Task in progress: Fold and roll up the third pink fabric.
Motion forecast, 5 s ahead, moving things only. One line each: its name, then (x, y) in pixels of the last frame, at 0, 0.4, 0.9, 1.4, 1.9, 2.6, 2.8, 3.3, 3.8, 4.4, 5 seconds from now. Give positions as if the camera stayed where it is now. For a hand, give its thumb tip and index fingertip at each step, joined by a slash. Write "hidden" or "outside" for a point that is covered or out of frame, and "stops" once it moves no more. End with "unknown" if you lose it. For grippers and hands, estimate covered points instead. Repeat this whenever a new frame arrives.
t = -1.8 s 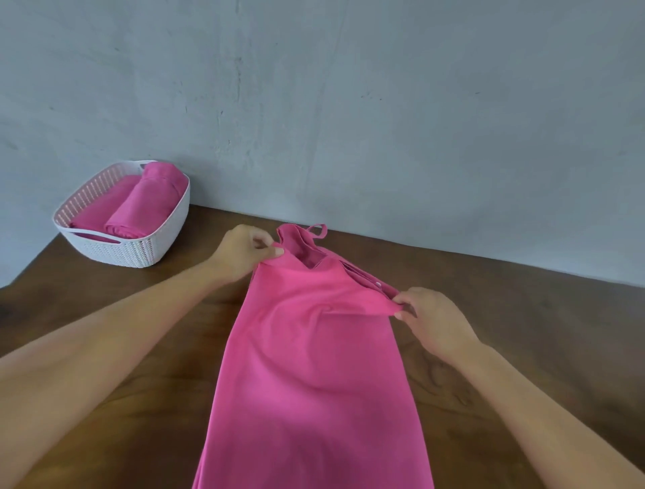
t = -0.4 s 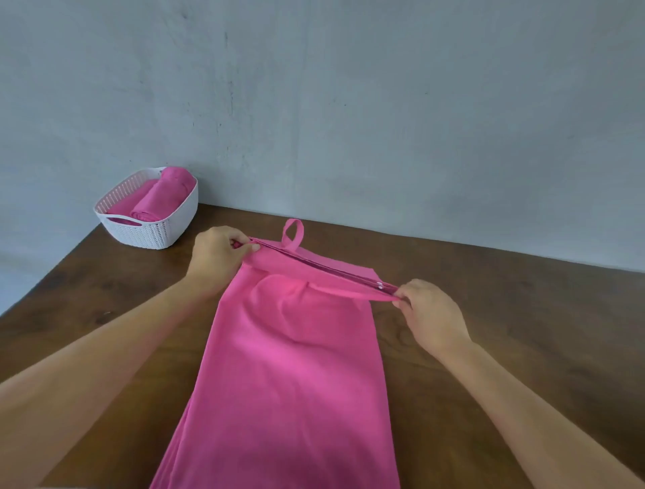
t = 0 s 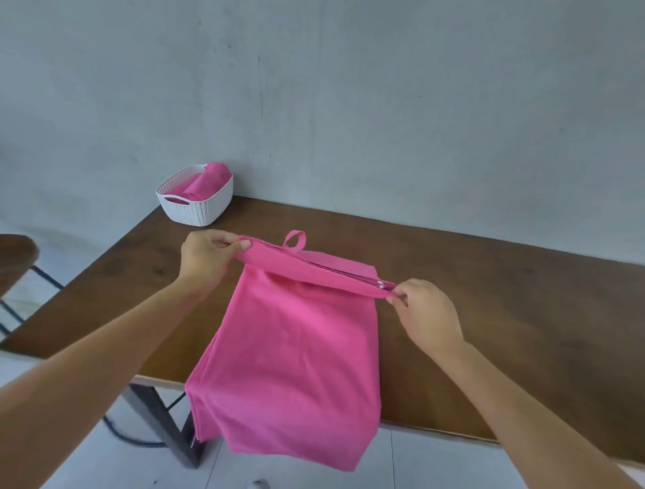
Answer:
pink fabric with a loop and white snap: (297, 353) (286, 405) (237, 441) outside outside outside outside outside (331, 453) (343, 404) (345, 347)
left hand: (247, 243)/(246, 243) (208, 296)/(211, 291) (149, 354)/(149, 342) (41, 449)/(45, 431) outside (35, 488)/(30, 475) (80, 487)/(67, 482) (192, 428)/(181, 418) (256, 364)/(249, 360) (276, 312)/(267, 309) (293, 254)/(285, 256)
right hand: (394, 294)/(393, 298) (383, 359)/(384, 362) (354, 433)/(356, 435) outside outside outside outside (400, 465)/(395, 474) (421, 388)/(418, 394) (409, 329)/(412, 332) (399, 266)/(403, 271)

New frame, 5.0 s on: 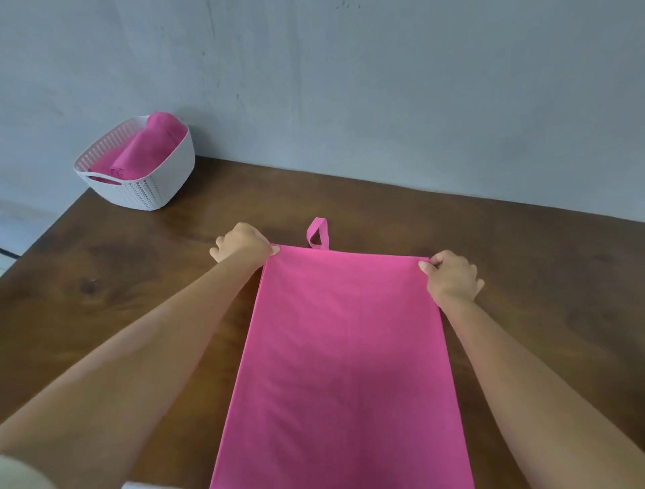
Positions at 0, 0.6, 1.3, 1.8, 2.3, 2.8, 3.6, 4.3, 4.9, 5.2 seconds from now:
pink fabric with a loop and white snap: (345, 388) (349, 290) (350, 258) (350, 284) (338, 327) (338, 327) (334, 354) (311, 440) (277, 405) (268, 417)
left hand: (278, 246)/(267, 248) (295, 188)/(281, 192) (301, 169)/(277, 175) (370, 242)/(371, 225) (375, 256)/(377, 233) (388, 272)/(407, 259) (418, 282)/(417, 267) (380, 254)/(380, 228) (283, 229)/(303, 204) (312, 344)/(321, 296)
right hand: (424, 260)/(430, 266) (417, 204)/(431, 215) (421, 184)/(441, 205) (396, 235)/(414, 224) (417, 340)/(441, 318) (421, 443)/(457, 405) outside outside outside outside

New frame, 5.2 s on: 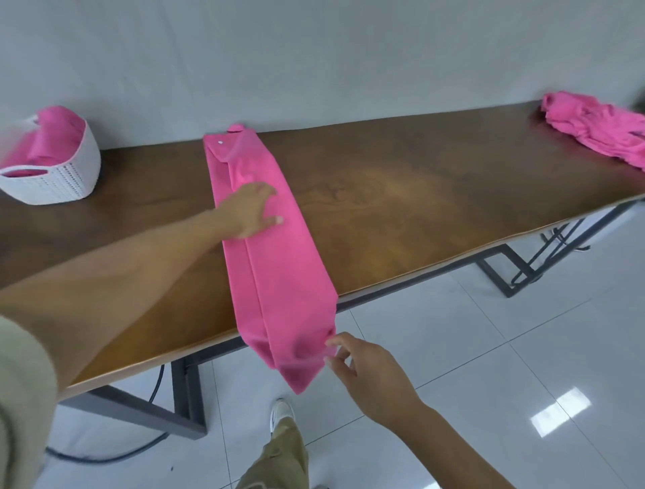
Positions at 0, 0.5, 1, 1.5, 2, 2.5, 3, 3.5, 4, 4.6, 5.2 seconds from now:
pink fabric with a loop and white snap: (272, 257) (272, 244) (270, 248) (271, 246) (272, 234) (268, 234) (268, 232) (263, 214) (256, 199) stops
left hand: (278, 221)/(269, 194) (290, 256)/(281, 232) (287, 255)/(280, 232) (287, 255)/(280, 233) (287, 257)/(282, 232) (238, 194)/(237, 191) (219, 153)/(216, 163) (228, 141)/(225, 147) (239, 145)/(230, 146) (224, 143)/(218, 147) (213, 134)/(208, 143)
right hand: (328, 353)/(324, 341) (347, 338)/(347, 323) (330, 347)/(334, 352) (333, 351)/(337, 353) (337, 279)/(336, 280) (301, 222)/(298, 215) (284, 186)/(283, 181) (268, 144)/(268, 141) (262, 128)/(238, 128) (256, 118)/(248, 125) (241, 124)/(244, 125)

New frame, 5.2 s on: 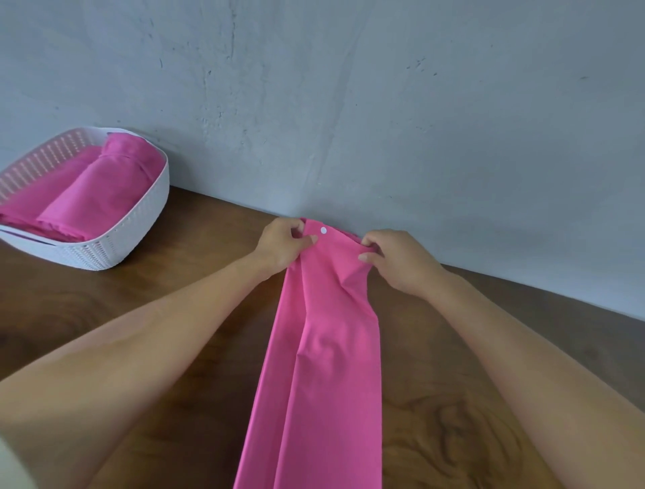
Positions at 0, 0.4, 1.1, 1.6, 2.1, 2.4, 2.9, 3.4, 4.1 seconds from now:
pink fabric with a loop and white snap: (321, 383) (319, 404) outside outside outside outside hidden hidden outside
left hand: (316, 238)/(303, 247) (303, 252)/(284, 257) (299, 398)/(291, 391) outside outside outside unknown
right hand: (361, 254)/(364, 256) (385, 268)/(383, 263) (388, 409)/(384, 403) outside outside outside outside outside outside

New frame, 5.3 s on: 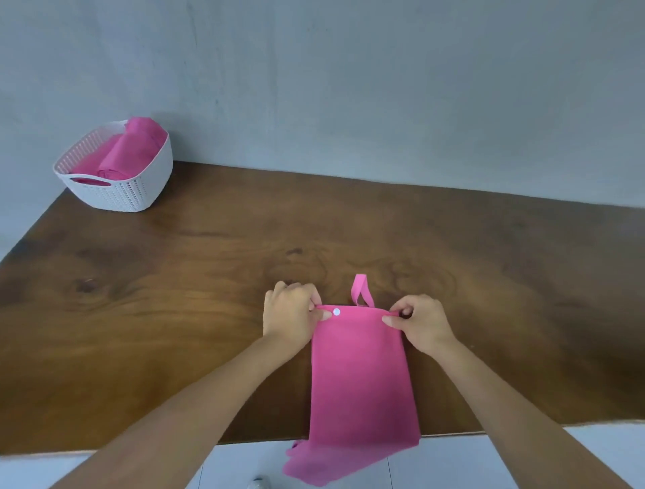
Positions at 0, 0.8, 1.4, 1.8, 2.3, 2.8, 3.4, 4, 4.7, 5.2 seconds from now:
pink fabric with a loop and white snap: (361, 398) (364, 335) (354, 272) (351, 266) (361, 278) (373, 312) (380, 309) (404, 306) (400, 281) (410, 281)
left hand: (332, 309)/(318, 307) (337, 226)/(320, 230) (339, 181)/(322, 188) (338, 178)/(319, 183) (367, 234)/(368, 214) (374, 242)/(375, 217) (376, 248)/(377, 225) (364, 249)/(349, 226) (366, 260)/(341, 241) (424, 270)/(412, 244)
right hand: (383, 322)/(389, 318) (377, 230)/(388, 238) (372, 186)/(389, 190) (373, 180)/(388, 185) (379, 208)/(389, 212) (403, 291)/(412, 300) (458, 383)/(456, 408) (493, 323)/(513, 350) (489, 259)/(503, 271) (515, 264)/(528, 276)

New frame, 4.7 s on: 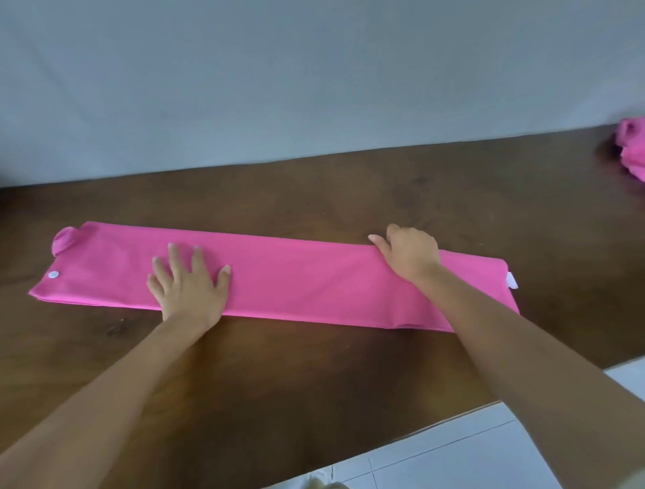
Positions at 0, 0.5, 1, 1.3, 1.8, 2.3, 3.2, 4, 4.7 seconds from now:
left hand: (225, 267)/(196, 250) (287, 268)/(281, 235) (266, 263)/(267, 235) (228, 267)/(224, 231) (131, 255)/(125, 225) (230, 264)/(231, 233) (296, 269)/(294, 240) (291, 284)/(274, 256) (293, 386)/(253, 351)
right hand: (374, 233)/(396, 242) (407, 231)/(425, 241) (293, 258)/(302, 236) (265, 269)/(287, 239) (257, 270)/(284, 238) (274, 278)/(302, 245) (426, 275)/(434, 241) (471, 284)/(463, 247) (476, 288)/(471, 252)

